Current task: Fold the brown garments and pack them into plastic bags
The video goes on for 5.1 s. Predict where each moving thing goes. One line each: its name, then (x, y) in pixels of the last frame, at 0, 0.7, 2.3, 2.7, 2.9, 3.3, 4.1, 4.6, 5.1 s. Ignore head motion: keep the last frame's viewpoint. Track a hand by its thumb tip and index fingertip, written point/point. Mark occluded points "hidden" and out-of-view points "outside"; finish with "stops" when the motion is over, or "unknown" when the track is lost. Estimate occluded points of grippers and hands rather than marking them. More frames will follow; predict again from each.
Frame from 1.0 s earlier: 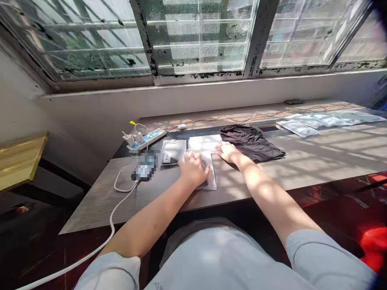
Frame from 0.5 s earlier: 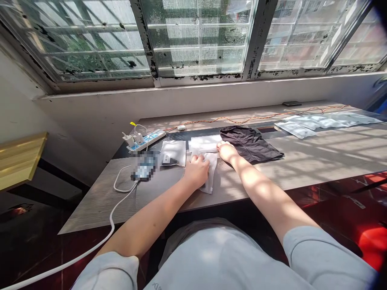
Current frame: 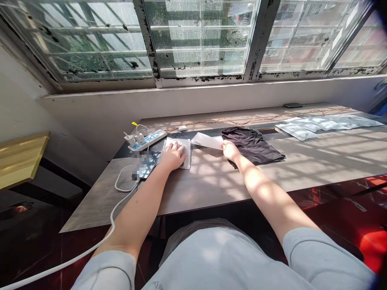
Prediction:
stack of empty plastic bags: (208, 142) (206, 148) (200, 143) stops
dark brown garment: (251, 145) (251, 145) (251, 145) (252, 146) (251, 146) (245, 150) (216, 165) (215, 164) (208, 162)
left hand: (185, 154)/(184, 148) (193, 159)/(185, 148) (189, 156)/(190, 154) (188, 159)/(186, 150) (188, 159)/(187, 153) (198, 162)/(199, 159) (198, 157)/(198, 154) (193, 166)/(197, 158) (224, 188)/(227, 175)
right hand: (222, 147)/(220, 148) (214, 156)/(215, 150) (222, 146)/(224, 145) (230, 148)/(229, 147) (233, 147)/(230, 148) (228, 142)/(225, 143) (219, 149)/(215, 144) (228, 151)/(224, 143) (209, 151)/(210, 147)

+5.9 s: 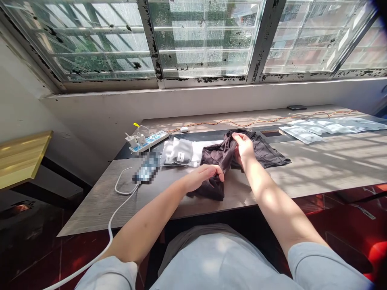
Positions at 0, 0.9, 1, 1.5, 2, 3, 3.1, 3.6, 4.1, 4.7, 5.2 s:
dark brown garment: (215, 167) (213, 163) (215, 161) (212, 169) (211, 168) (211, 171) (211, 172) (212, 177) (211, 177) (211, 181) (215, 183)
frosted plastic bag: hidden hidden hidden hidden hidden (208, 150) (208, 150) (206, 149) (198, 152) (192, 152) (191, 152)
left hand: (218, 169)/(221, 183) (218, 186)/(217, 169) (217, 182)/(216, 167) (204, 159)/(204, 157) (211, 177)/(212, 171) (219, 180)/(219, 165) (220, 183)/(222, 172) (220, 182)/(222, 169) (199, 161)/(198, 163) (193, 161)/(192, 158) (192, 161)/(192, 162)
right hand: (231, 133)/(232, 136) (223, 149)/(226, 152) (226, 142)/(228, 145) (215, 158)/(219, 155) (215, 163)/(222, 162) (219, 153)/(219, 154) (221, 155)/(219, 153) (220, 151)/(217, 151) (208, 158)/(207, 155) (206, 182)/(202, 166) (213, 185)/(214, 176)

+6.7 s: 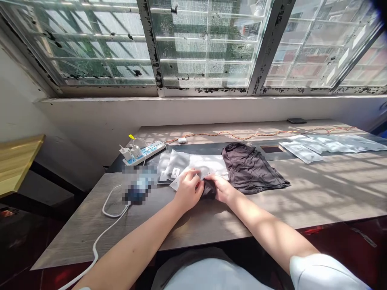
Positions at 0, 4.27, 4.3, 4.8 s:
frosted plastic bag: (191, 177) (201, 199) stops
left hand: (201, 181)/(200, 186) (210, 192)/(210, 184) (210, 192)/(210, 184) (209, 193)/(211, 181)
right hand: (204, 177)/(205, 177) (213, 192)/(207, 171) (213, 194)/(207, 171) (217, 214)/(201, 178)

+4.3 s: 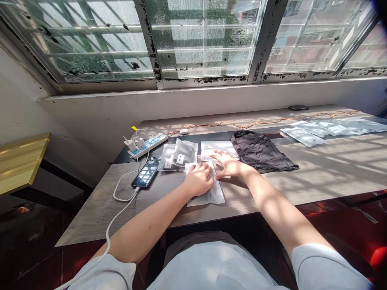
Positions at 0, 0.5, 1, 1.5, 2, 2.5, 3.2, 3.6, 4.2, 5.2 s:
frosted plastic bag: (205, 184) (205, 186) (206, 186) (213, 183) (197, 156) (195, 158) (196, 157) (196, 155) (194, 150) (194, 150)
dark brown garment: (261, 151) (261, 151) (261, 151) (261, 151) (261, 151) (261, 151) (260, 150) (254, 151) (245, 153) (213, 167)
left hand: (213, 177)/(213, 170) (213, 178)/(213, 167) (212, 177)/(212, 175) (220, 206)/(223, 184) (203, 164)/(201, 154) (201, 163)/(194, 154) (196, 162)/(189, 151) (204, 171)/(208, 163) (207, 166)/(209, 158) (231, 209)/(235, 191)
right hand: (216, 179)/(209, 158) (221, 196)/(204, 165) unknown

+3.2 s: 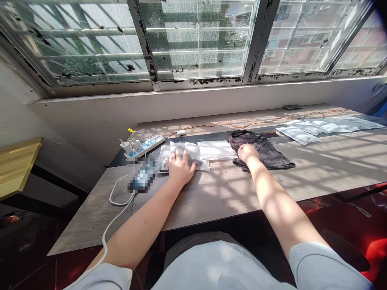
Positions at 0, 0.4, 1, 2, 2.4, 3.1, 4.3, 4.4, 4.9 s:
dark brown garment: (257, 150) (251, 151) (242, 152) (211, 168) (202, 171) (206, 177) (210, 176) stops
left hand: (193, 163)/(187, 152) (202, 172)/(206, 164) (205, 167)/(206, 159) (230, 209)/(234, 191) (230, 219)/(231, 200) (192, 185)/(189, 190) (199, 166)/(201, 164) (205, 171)/(206, 165) (214, 187)/(217, 182)
right hand: (240, 152)/(238, 154) (245, 148)/(241, 146) (231, 149)/(225, 144) (225, 157)/(225, 152) (219, 152)/(220, 149) (219, 148)/(218, 144) (225, 174)/(222, 169) (224, 177)/(214, 172) (218, 171)/(222, 169)

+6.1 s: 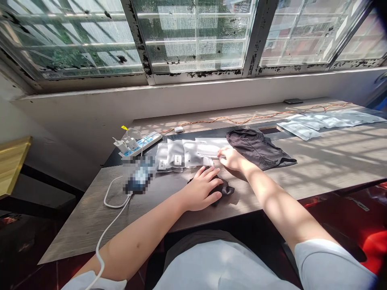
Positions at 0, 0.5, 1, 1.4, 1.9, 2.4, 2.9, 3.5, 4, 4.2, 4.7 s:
dark brown garment: (216, 187) (214, 190) (205, 185) (205, 185) (210, 185) (211, 180) (210, 181) (214, 189) (210, 164) (210, 168) (211, 174)
frosted plastic bag: (210, 148) (210, 148) (210, 148) (210, 148) (212, 147) (201, 150) (193, 153) (189, 152) (189, 154) (187, 159) (194, 156)
left hand: (220, 194)/(224, 184) (208, 184)/(220, 182) (211, 191)/(214, 181) (213, 207)/(214, 173) (218, 188)/(218, 172) (214, 178)/(212, 171) (193, 166)/(194, 168) (191, 164)/(189, 167) (195, 165)/(195, 171) (196, 163)/(200, 165) (205, 165)/(205, 170)
right hand: (221, 160)/(217, 158) (219, 161)/(216, 160) (219, 161)/(216, 159) (219, 160)/(217, 158) (223, 153)/(223, 155) (218, 152)/(214, 151) (209, 156)/(208, 153) (209, 193)/(211, 180) (208, 163)/(206, 152) (206, 165)/(205, 162) (202, 168)/(203, 168)

